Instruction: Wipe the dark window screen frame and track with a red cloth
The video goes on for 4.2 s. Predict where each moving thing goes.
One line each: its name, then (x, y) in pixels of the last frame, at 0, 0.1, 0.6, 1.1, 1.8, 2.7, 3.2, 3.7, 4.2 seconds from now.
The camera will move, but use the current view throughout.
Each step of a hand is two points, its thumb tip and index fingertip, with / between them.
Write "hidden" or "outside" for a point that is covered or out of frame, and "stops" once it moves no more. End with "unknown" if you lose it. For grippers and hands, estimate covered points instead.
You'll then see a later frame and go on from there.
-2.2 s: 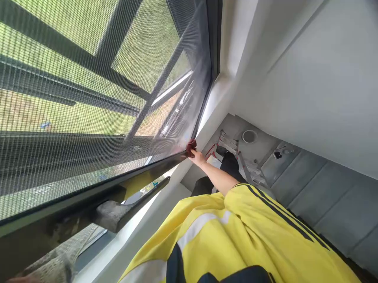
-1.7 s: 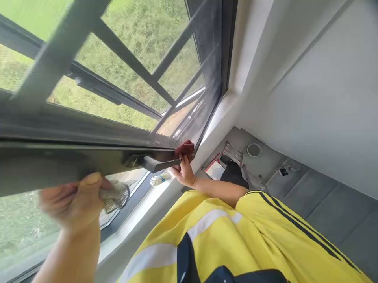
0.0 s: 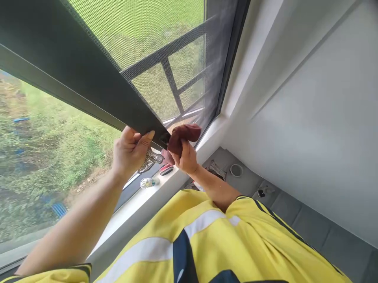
dark red cloth: (180, 138) (186, 140) (180, 144) (178, 152) (179, 144) (181, 137) (178, 152) (190, 157) (215, 160)
dark-framed mesh window screen: (165, 75) (166, 74) (170, 78) (171, 80) (167, 71) (167, 74) (152, 41) (168, 36) (216, 51)
silver mesh scouring cloth: (150, 160) (151, 160) (148, 158) (144, 155) (138, 152) (136, 150) (148, 155) (164, 164) (196, 181)
left hand: (153, 136)/(149, 134) (153, 135)/(148, 131) (151, 134)/(145, 129) (146, 132)/(138, 129) (140, 129)/(133, 123) (139, 126)/(131, 123) (149, 129)/(149, 122) (167, 139)/(168, 137) (207, 158)/(200, 158)
right hand: (170, 153)/(176, 140) (174, 154)/(180, 143) (174, 150)/(173, 143) (175, 147)/(172, 145) (170, 149)/(169, 143) (174, 134)/(172, 125) (169, 134)/(172, 129) (185, 139)/(189, 135) (215, 154)/(220, 151)

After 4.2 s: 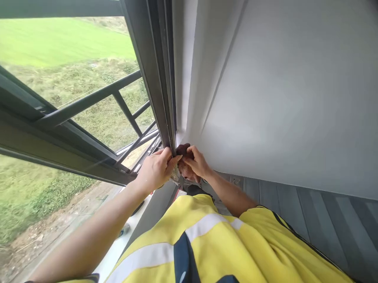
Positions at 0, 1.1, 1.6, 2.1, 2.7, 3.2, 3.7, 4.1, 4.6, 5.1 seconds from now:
dark red cloth: (185, 161) (209, 161) (211, 159) (211, 158) (212, 160) (209, 153) (210, 158) (212, 157) (201, 158) (196, 155)
dark-framed mesh window screen: (164, 86) (202, 83) (207, 78) (208, 81) (206, 87) (203, 89) (193, 86) (198, 87) (169, 95) (166, 94)
silver mesh scouring cloth: (176, 178) (204, 169) (207, 167) (208, 172) (208, 172) (208, 170) (204, 170) (192, 180) (176, 181) (176, 176)
left hand: (179, 156)/(173, 160) (206, 154)/(198, 158) (209, 153)/(203, 158) (210, 153)/(204, 157) (210, 154)/(203, 158) (210, 154)/(203, 158) (206, 155)/(199, 159) (199, 161)/(195, 163) (185, 167)/(173, 169) (187, 162)/(171, 168)
right hand: (183, 156)/(187, 153) (206, 144)/(209, 142) (212, 147)/(214, 143) (211, 150)/(215, 145) (210, 148)/(214, 144) (208, 149)/(209, 143) (204, 155)/(204, 148) (210, 154)/(215, 148) (195, 164)/(199, 159) (192, 158)/(198, 154)

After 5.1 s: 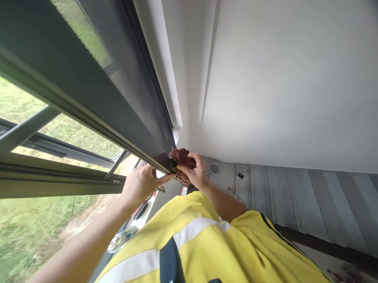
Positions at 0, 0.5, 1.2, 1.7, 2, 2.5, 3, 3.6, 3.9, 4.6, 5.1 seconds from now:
dark red cloth: (182, 160) (173, 155) (181, 157) (183, 153) (202, 163) (188, 177) (218, 154) (205, 154) (205, 170) (204, 166) (238, 151)
dark-framed mesh window screen: (130, 94) (114, 93) (139, 96) (159, 107) (167, 102) (176, 109) (187, 113) (193, 104) (188, 111) (209, 111) hidden
silver mesh scouring cloth: (159, 189) (159, 188) (160, 184) (162, 184) (164, 186) (170, 181) (179, 179) (183, 176) (182, 178) (194, 169) (202, 156)
left hand: (171, 171)/(155, 179) (173, 170)/(162, 170) (176, 167)/(154, 175) (176, 169)/(157, 174) (177, 168)/(158, 176) (182, 166)/(166, 173) (188, 164)/(176, 170) (192, 161)/(185, 158) (190, 163)/(178, 169) (202, 156)/(192, 160) (212, 146)/(213, 137)
right hand: (177, 165)/(186, 158) (177, 164)/(173, 156) (176, 163)/(178, 162) (179, 163)/(174, 156) (199, 159)/(191, 157) (191, 172)/(186, 167) (208, 155)/(201, 146) (212, 153)/(206, 148) (213, 160)/(205, 162) (201, 169)/(203, 166) (244, 112)/(250, 102)

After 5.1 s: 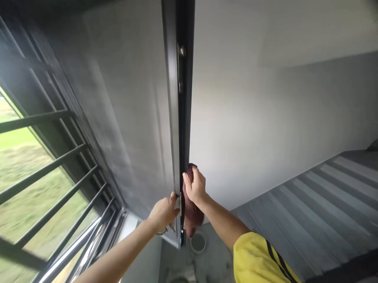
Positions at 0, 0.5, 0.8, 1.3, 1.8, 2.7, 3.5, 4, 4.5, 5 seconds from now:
dark red cloth: (192, 206) (208, 108) (196, 152) (195, 179) (153, 191) (154, 193) (125, 215) (141, 198) (127, 194) (132, 182)
dark-framed mesh window screen: (136, 118) (144, 150) (141, 125) (146, 123) (117, 126) stops
silver mesh scouring cloth: (167, 230) (167, 218) (151, 228) (138, 249) (130, 238) (115, 217) (87, 221) (73, 224) (25, 242) (109, 191)
left hand: (175, 211)/(175, 201) (177, 198)/(181, 190) (164, 205)/(167, 201) (153, 220)/(154, 220) unknown
right hand: (185, 174)/(187, 166) (216, 7)/(214, 15) (204, 116)/(209, 109) (199, 161)/(200, 160) (162, 180)/(159, 171) (162, 168)/(165, 166) (140, 188)/(135, 187) (157, 159)/(155, 162) (175, 139)/(179, 142) (123, 137)/(138, 140)

